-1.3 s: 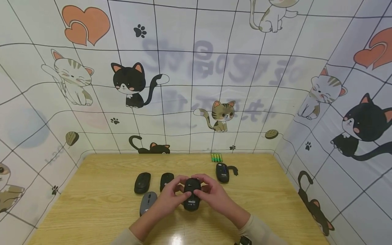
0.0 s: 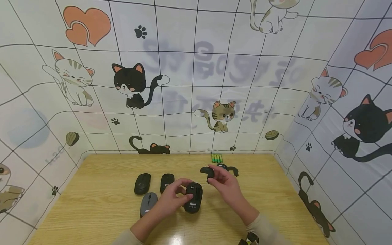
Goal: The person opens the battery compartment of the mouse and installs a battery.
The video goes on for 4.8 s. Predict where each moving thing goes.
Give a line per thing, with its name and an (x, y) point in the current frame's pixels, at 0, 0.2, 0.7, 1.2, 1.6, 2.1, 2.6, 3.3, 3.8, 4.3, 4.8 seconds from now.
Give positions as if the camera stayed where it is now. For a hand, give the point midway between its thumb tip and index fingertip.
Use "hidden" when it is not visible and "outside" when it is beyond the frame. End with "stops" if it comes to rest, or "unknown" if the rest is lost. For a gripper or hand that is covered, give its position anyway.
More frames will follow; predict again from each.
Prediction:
black curved battery cover: (208, 171) (216, 167) (232, 161) (242, 161) (243, 164) (245, 166) (245, 168) (243, 169) stops
right hand: (211, 173) (219, 169) (236, 163) (246, 162) (248, 164) (249, 167) (249, 168) (248, 169) (248, 168) (241, 161) (231, 157)

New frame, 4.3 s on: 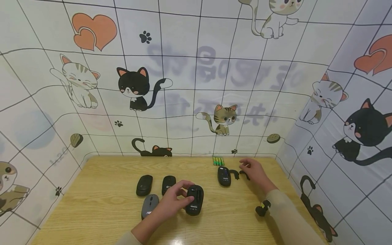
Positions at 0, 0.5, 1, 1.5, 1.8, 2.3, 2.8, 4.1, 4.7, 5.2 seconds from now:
green battery: (223, 161) (223, 161) (223, 161) (223, 161) (223, 161) (224, 161) (225, 160) (218, 162) (215, 165) (208, 172)
right hand: (243, 164) (232, 160) (227, 159) (225, 160) (225, 160) (225, 161) (229, 158) (220, 159) (217, 163) (211, 170)

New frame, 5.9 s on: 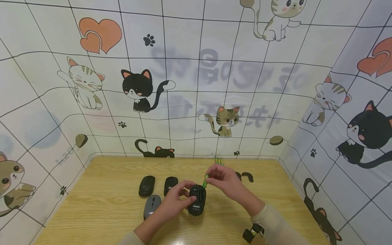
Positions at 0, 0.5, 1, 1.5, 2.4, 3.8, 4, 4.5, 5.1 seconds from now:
black wireless mouse: (197, 200) (197, 200) (197, 200) (197, 200) (197, 196) (198, 195) (199, 195) (199, 195) (197, 190)
green battery: (205, 182) (203, 187) (202, 191) (202, 193) (201, 191) (202, 190) (202, 191) (202, 190) (201, 185)
left hand: (200, 192) (200, 192) (200, 192) (200, 192) (199, 189) (199, 187) (200, 188) (200, 186) (198, 181)
right hand: (208, 179) (205, 183) (204, 187) (203, 189) (203, 190) (203, 188) (203, 185) (203, 185) (201, 192)

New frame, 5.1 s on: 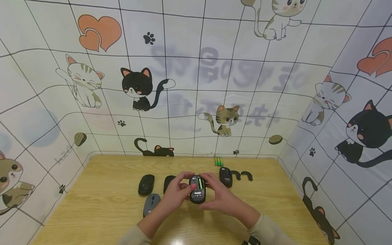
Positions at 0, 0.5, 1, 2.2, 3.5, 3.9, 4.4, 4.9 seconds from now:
black wireless mouse: (197, 189) (200, 188) (206, 183) (213, 176) stops
green battery: (200, 184) (204, 182) (209, 178) (215, 172) stops
left hand: (198, 180) (202, 185) (207, 182) (215, 178) (215, 177) (213, 175) (205, 174) (194, 176)
right hand: (201, 191) (203, 188) (208, 184) (215, 177) (216, 178) (216, 176) (212, 176) (201, 179)

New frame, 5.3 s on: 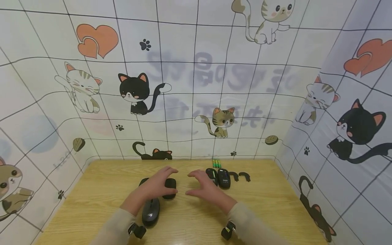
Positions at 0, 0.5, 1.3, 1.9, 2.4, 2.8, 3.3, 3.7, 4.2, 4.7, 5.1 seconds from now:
black wireless mouse: (170, 188) (170, 188) (168, 188) (171, 185) (179, 184) (184, 183) (188, 182) (190, 181) stops
left hand: (180, 182) (171, 186) (170, 191) (174, 187) (181, 185) (187, 184) (191, 183) (192, 183) stops
right hand: (189, 184) (178, 186) (172, 191) (173, 188) (182, 184) (188, 184) (191, 184) (194, 182) stops

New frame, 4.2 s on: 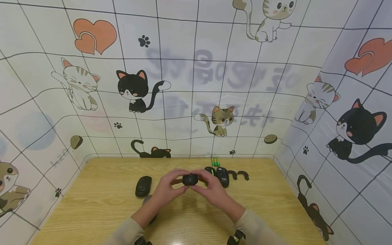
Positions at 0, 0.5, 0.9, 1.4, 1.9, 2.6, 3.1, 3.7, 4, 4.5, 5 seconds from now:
black wireless mouse: (190, 180) (191, 179) (191, 179) (191, 184) (191, 186) (192, 189) (193, 189) (193, 190) (193, 190) (194, 192) (195, 193)
black curved battery cover: hidden hidden hidden (191, 176) (191, 176) (192, 179) (193, 179) (193, 179) (195, 178) (199, 172) (202, 169)
right hand: (192, 180) (193, 181) (194, 180) (194, 179) (194, 179) (193, 181) (194, 181) (195, 180) (196, 179) (200, 174) (203, 171)

